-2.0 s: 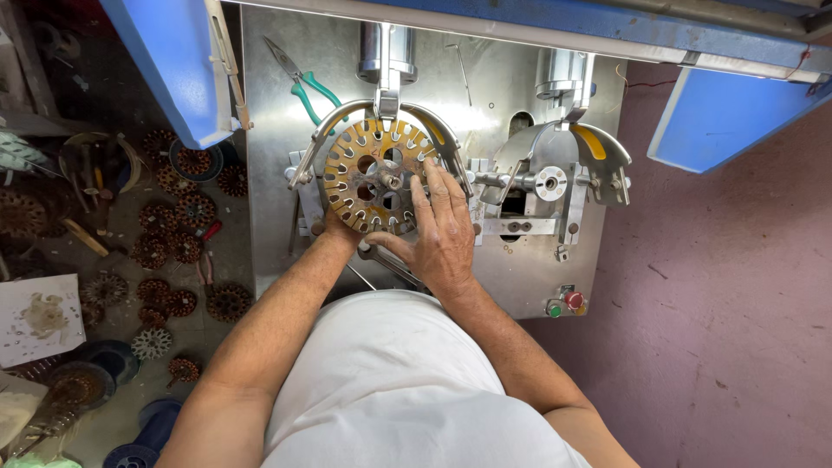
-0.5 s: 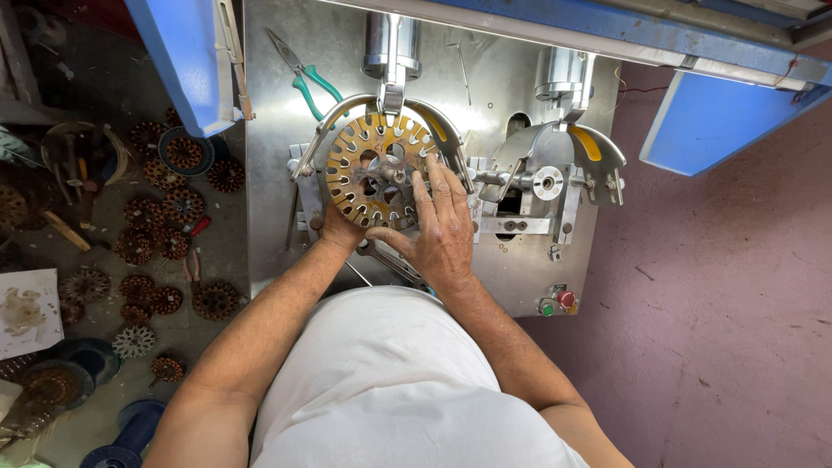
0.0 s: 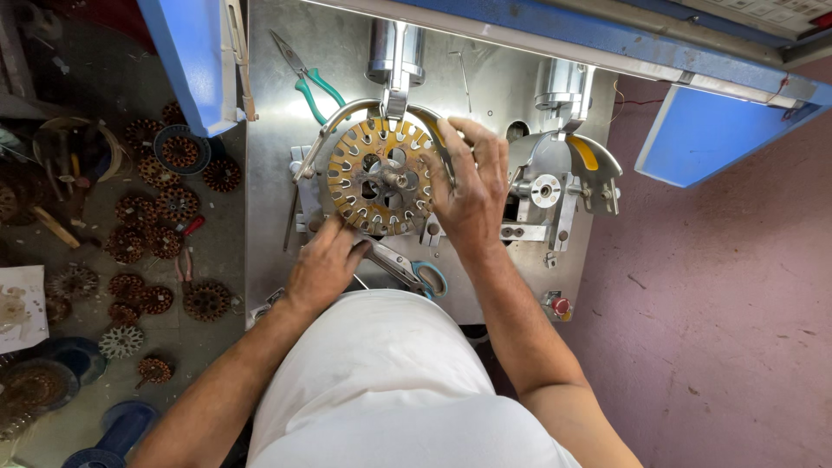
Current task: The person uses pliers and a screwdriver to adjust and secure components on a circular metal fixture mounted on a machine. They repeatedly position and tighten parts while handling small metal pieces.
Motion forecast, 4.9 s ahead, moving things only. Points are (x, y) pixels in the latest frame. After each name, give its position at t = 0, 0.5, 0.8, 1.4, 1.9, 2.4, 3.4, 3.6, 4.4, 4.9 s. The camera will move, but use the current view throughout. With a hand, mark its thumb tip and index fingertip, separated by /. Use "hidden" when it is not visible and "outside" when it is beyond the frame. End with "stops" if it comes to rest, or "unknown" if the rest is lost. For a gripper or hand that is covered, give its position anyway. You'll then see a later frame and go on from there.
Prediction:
left hand: (368, 247)/(357, 234) (316, 330)/(298, 308) (312, 331)/(283, 296) (314, 328)/(286, 291) (298, 314)/(276, 279) (300, 305)/(282, 269) (314, 315)/(296, 297) (319, 315)/(296, 292) (314, 321)/(302, 313) (321, 325)/(290, 293)
right hand: (422, 151)/(442, 117) (408, 125)/(413, 120) (433, 136)/(435, 132) (435, 149)/(432, 141) (433, 153)/(430, 147) (430, 164)/(426, 159) (438, 168)/(436, 161) (438, 170)/(436, 165) (439, 179)/(439, 172) (442, 180)/(440, 173)

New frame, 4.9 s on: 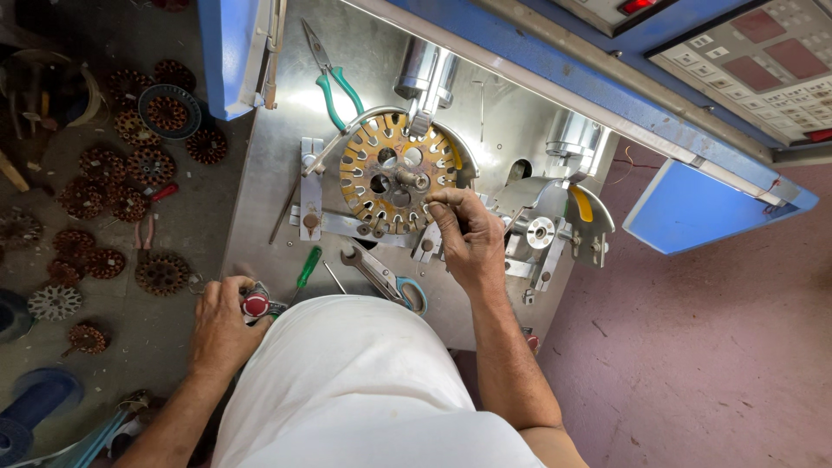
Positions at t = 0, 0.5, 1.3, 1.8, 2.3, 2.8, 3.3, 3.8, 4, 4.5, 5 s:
left hand: (273, 324)/(248, 283) (270, 315)/(248, 283) (272, 315)/(248, 285) (416, 237)/(420, 225) (419, 231)/(424, 234) (423, 261)/(423, 266) (414, 278)/(413, 282) (371, 282)/(372, 279) (358, 288)/(359, 280) (331, 289)/(332, 280) (326, 290)/(327, 280)
right hand: (433, 208)/(433, 200) (430, 212)/(430, 206) (438, 227)/(438, 222) (433, 240)/(435, 234) (432, 268)/(434, 261) (424, 211)/(412, 198) (425, 206)/(419, 200) (408, 166)/(415, 175) (450, 146)/(453, 155) (445, 158)/(451, 170) (415, 183)/(427, 190)

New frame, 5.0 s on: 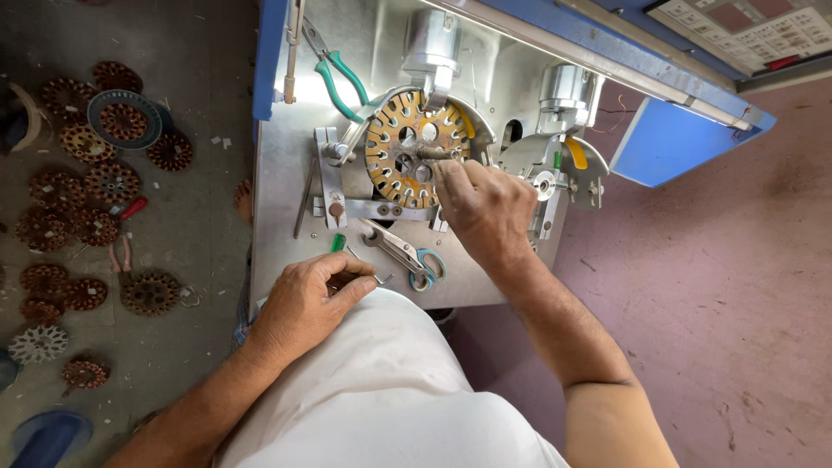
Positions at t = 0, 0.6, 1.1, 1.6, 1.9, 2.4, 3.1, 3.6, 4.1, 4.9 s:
L-shaped steel hex key: (378, 277) (378, 277) (378, 277) (363, 301) (395, 254) (383, 215) hidden hidden hidden hidden
left hand: (372, 284)/(368, 276) (366, 315)/(361, 303) (334, 327)/(328, 315) (376, 281)/(369, 269) (388, 230)/(391, 219) (350, 169)/(368, 170) (353, 165)/(367, 163) (382, 185)/(379, 169) (371, 180)/(378, 174) (370, 174)/(376, 173)
right hand: (436, 169)/(447, 174) (429, 159)/(449, 174) (423, 246)/(440, 240) (363, 315)/(371, 314) (393, 275)/(398, 265) (384, 239)/(388, 221) (383, 230)/(385, 217) (389, 232)/(392, 223) (393, 231)/(395, 221) (380, 243)/(404, 225)

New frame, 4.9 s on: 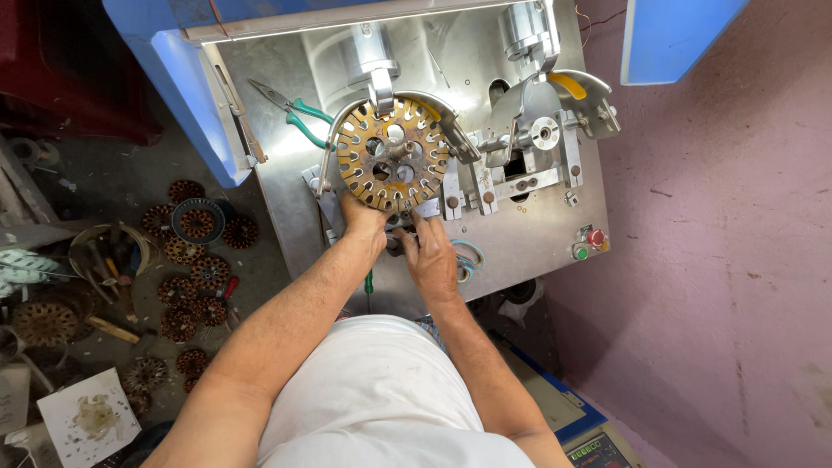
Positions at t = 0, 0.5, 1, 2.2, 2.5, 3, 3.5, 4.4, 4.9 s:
L-shaped steel hex key: hidden (411, 216) (405, 210) (403, 205) (405, 212) (481, 226) (476, 214) stops
left hand: (376, 182)/(380, 179) (371, 179)/(377, 179) (374, 179)/(375, 177) (388, 187)/(388, 181) (394, 190)/(391, 182) (332, 219)/(329, 214) (314, 193)/(309, 196) stops
right hand: (398, 233)/(412, 210) (419, 219)/(404, 233) (415, 210)/(402, 229) (408, 207)/(399, 228) (407, 217)/(406, 238) (496, 237)/(506, 257) (485, 227)/(510, 246) (484, 218)/(512, 238) (485, 220)/(514, 239)

